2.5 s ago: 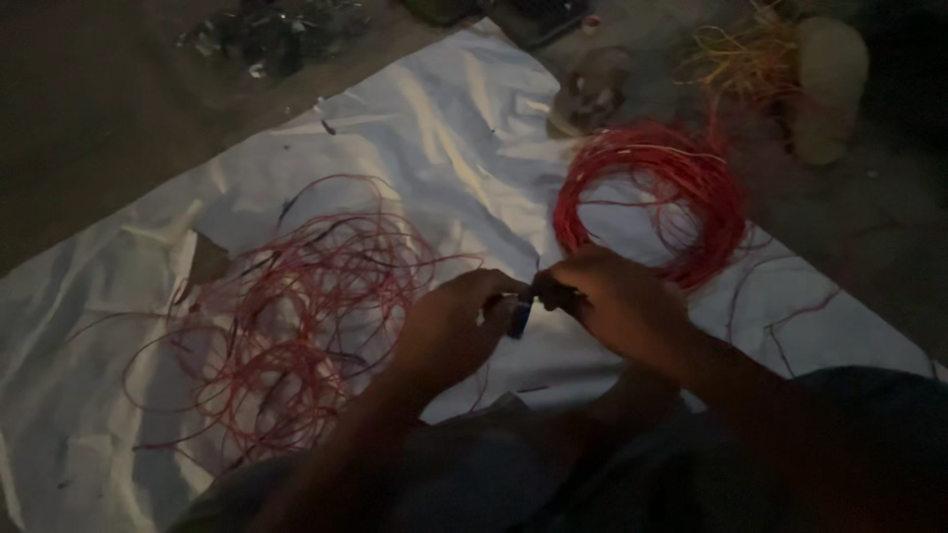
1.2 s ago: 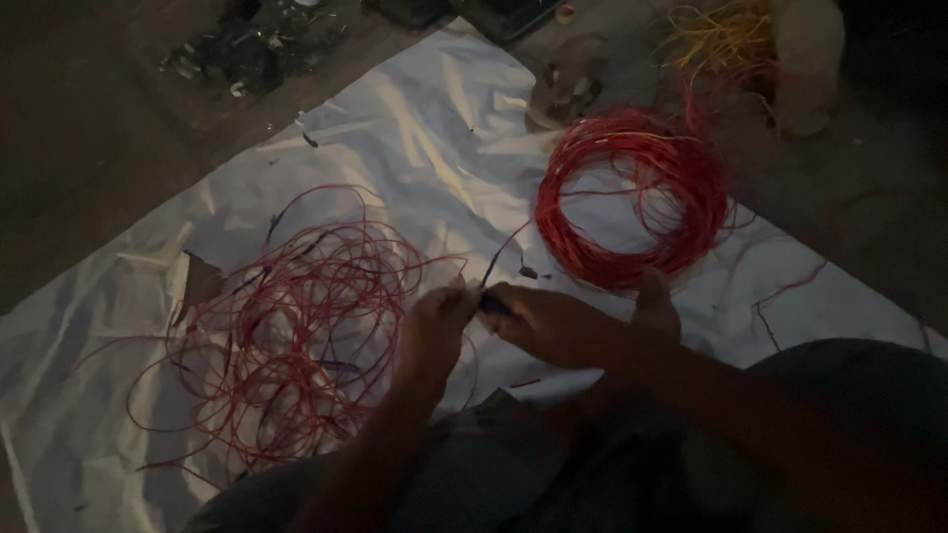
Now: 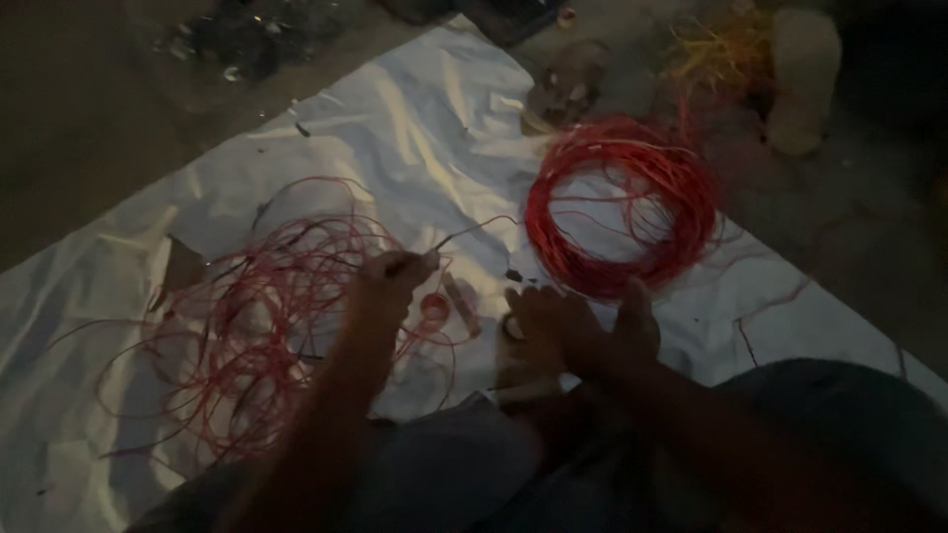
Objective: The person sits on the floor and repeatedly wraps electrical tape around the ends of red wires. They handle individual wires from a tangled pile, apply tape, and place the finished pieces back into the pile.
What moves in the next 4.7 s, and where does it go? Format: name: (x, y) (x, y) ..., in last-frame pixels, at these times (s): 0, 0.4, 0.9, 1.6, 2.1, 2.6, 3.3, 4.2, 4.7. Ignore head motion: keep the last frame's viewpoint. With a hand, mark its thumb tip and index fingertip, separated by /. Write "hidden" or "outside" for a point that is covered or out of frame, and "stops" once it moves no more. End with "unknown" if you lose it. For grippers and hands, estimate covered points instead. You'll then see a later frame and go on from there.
red wire strand: (440, 244) (461, 284) (476, 282) (481, 314) (486, 296) (495, 292) (428, 226) (491, 276) (433, 217)
left hand: (429, 268)/(429, 277) (457, 293)/(458, 304) (454, 308)/(453, 283) (476, 322)/(485, 333) (475, 311)/(482, 302) (459, 321)/(469, 300) (321, 239)/(343, 243) (489, 319)/(494, 285) (238, 269)/(220, 242)
right hand: (511, 336)/(515, 308) (471, 299)/(460, 267) (505, 286)/(504, 302) (498, 327)/(498, 329) (510, 310)/(512, 309) (506, 299)/(516, 326) (546, 236)/(544, 232) (519, 288)/(510, 279) (566, 232)/(566, 228)

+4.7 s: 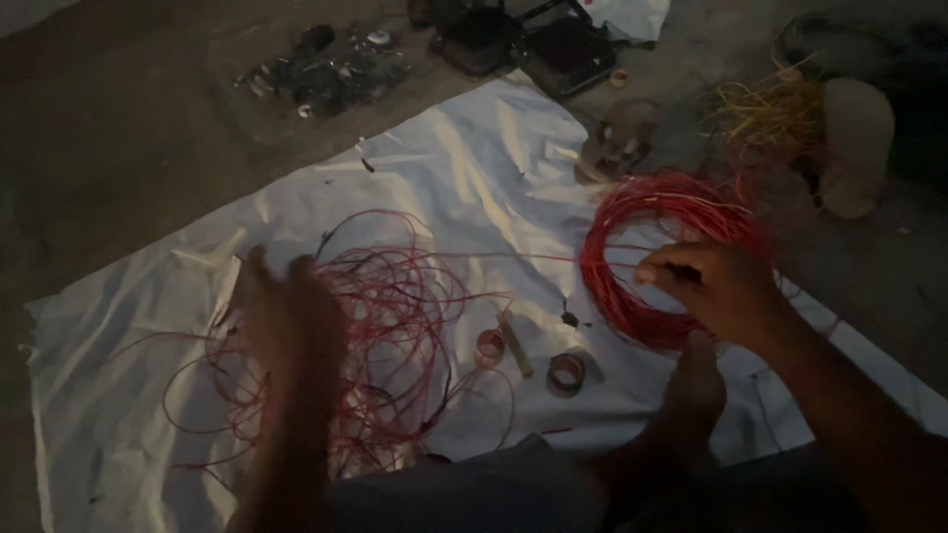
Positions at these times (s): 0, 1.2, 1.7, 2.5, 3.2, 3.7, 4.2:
red wire strand: (511, 256) (509, 248) (546, 282) (523, 295) (533, 291) (561, 292) (558, 299)
left hand: (330, 290)/(315, 263) (329, 257)/(351, 267) (491, 289)/(495, 294) (428, 310)/(439, 324) (462, 305)/(475, 306) (542, 319)/(534, 286) (554, 329)/(543, 323)
right hand: (644, 281)/(643, 277) (637, 283)/(633, 287) (628, 297)/(620, 291) (645, 286)/(636, 286) (621, 304)/(620, 306) (599, 325)/(592, 325) (592, 333)/(595, 286)

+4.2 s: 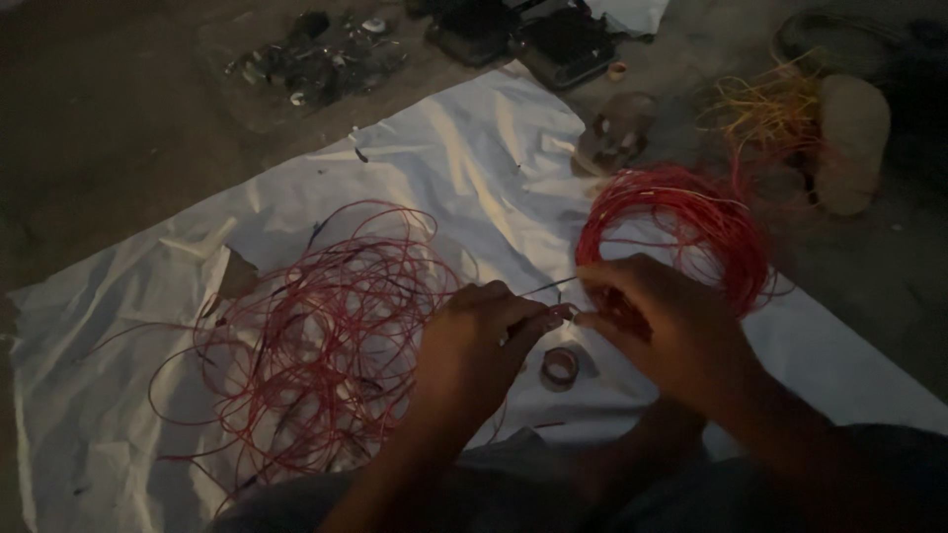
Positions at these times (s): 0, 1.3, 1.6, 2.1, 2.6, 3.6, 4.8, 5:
blue electrical tape roll: (558, 369) (558, 369) (558, 369) (558, 369) (558, 369) (710, 424) (545, 331) (552, 326)
red wire strand: (555, 293) (574, 313) (565, 297) (552, 305) (550, 323) (490, 285) (531, 329) (535, 328)
left hand: (551, 324)/(539, 318) (557, 331)/(554, 326) (552, 326)/(553, 309) (540, 321)/(531, 313) (522, 349)/(533, 323) (475, 288)/(470, 288) (530, 332)/(523, 269) (540, 328)/(537, 305)
right hand: (589, 329)/(593, 281) (600, 332)/(601, 338) (591, 303)/(571, 303) (576, 337)/(564, 298) (572, 333)/(567, 320) (638, 358)/(628, 324) (634, 332)/(558, 336) (588, 335)/(553, 330)

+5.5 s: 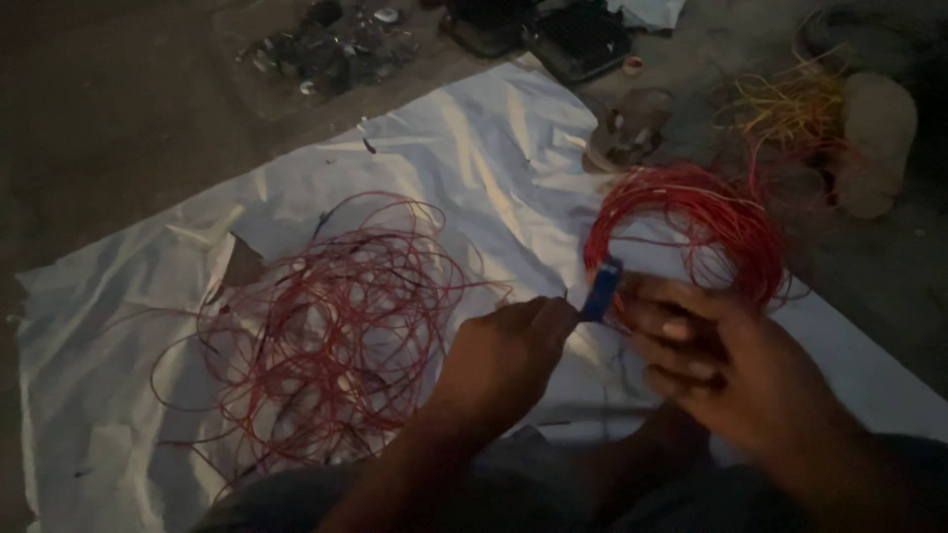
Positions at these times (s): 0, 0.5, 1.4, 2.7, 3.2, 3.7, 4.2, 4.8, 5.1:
blue electrical tape roll: (601, 290) (576, 351) (595, 350) (601, 341) (630, 306) (598, 358) (594, 332) (598, 352) (591, 370)
red wire strand: (576, 314) (568, 309) (587, 324) (582, 325) (582, 336) (576, 329) (568, 314) (571, 342) (570, 337)
left hand: (553, 339)/(561, 325) (559, 329)/(553, 319) (549, 360)/(572, 325) (542, 343)/(561, 331) (550, 358)/(560, 347) (552, 336)/(561, 323) (542, 334)/(543, 324) (540, 363)/(552, 363) (544, 351)/(551, 335)
right hand: (661, 290)/(626, 311) (598, 356)/(586, 309) (619, 324)/(603, 297) (606, 317)/(592, 273) (604, 297)/(593, 297) (606, 373)/(590, 323) (615, 352)/(588, 301) (613, 328)/(605, 290) (604, 356)/(592, 335)

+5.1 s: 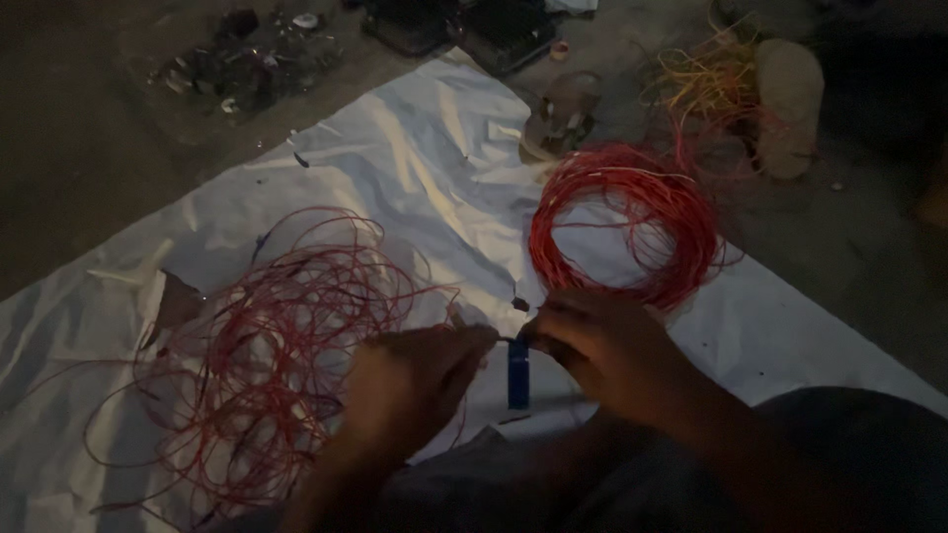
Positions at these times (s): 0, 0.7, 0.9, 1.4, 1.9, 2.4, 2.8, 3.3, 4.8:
blue electrical tape roll: (518, 375) (472, 320) (511, 367) (469, 318) (506, 336) (519, 370) (483, 330) (506, 341) (478, 323)
red wire strand: (507, 339) (515, 343) (493, 336) (504, 336) (527, 330) (518, 333) (519, 341) (532, 340) (499, 347)
left hand: (480, 358)/(487, 341) (460, 307)/(448, 285) (468, 353)/(481, 314) (463, 322)/(464, 297) (498, 338)/(486, 321) (485, 385)/(493, 330) (467, 326)/(454, 296) (496, 344)/(498, 333) (473, 324)/(475, 320)
right hand: (543, 352)/(529, 333) (525, 359)/(520, 318) (541, 351)/(524, 325) (526, 354)/(522, 336) (544, 351)/(528, 341) (543, 353)/(525, 338) (531, 360)/(507, 318) (543, 358)/(536, 334) (533, 364)/(516, 333)

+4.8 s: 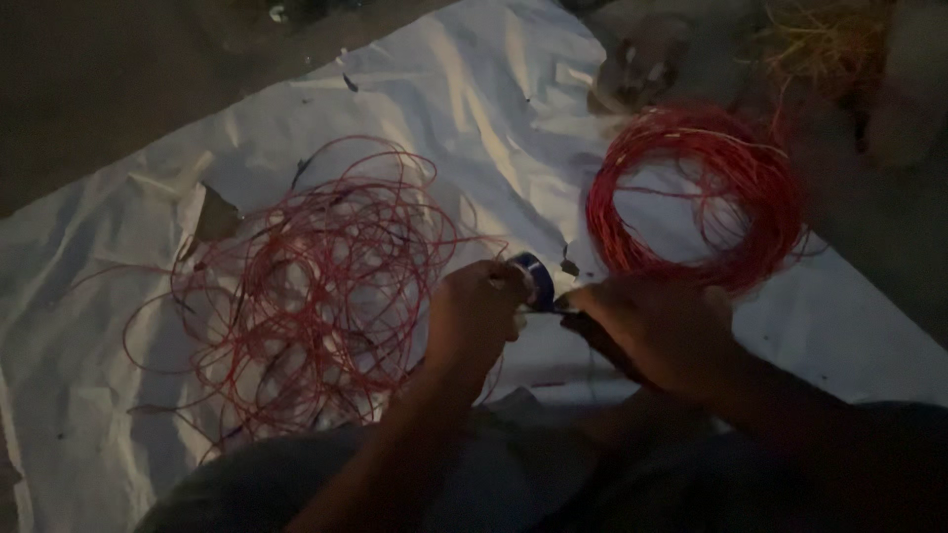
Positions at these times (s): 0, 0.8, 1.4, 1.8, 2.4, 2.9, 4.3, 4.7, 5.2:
blue electrical tape roll: (530, 283) (550, 325) (538, 286) (558, 335) (570, 317) (562, 325) (574, 369) stops
red wire strand: (550, 311) (546, 310) (557, 314) (558, 302) (557, 296) (550, 286) (565, 352) (563, 301) (583, 151)
left hand: (526, 283)/(526, 278) (526, 291)/(528, 263) (533, 292)/(540, 294) (542, 309)/(546, 295) (549, 310)/(543, 308) (531, 322)/(532, 321) (565, 354)/(555, 377) (531, 302)/(543, 334) (251, 196)/(202, 167)
right hand: (586, 335)/(571, 299) (572, 325)/(559, 290) (576, 334)/(574, 323) (588, 319)/(572, 297) (557, 355)/(548, 301) (558, 356)/(556, 341) (599, 358)/(594, 371) (603, 322)/(607, 313) (715, 227)/(707, 235)

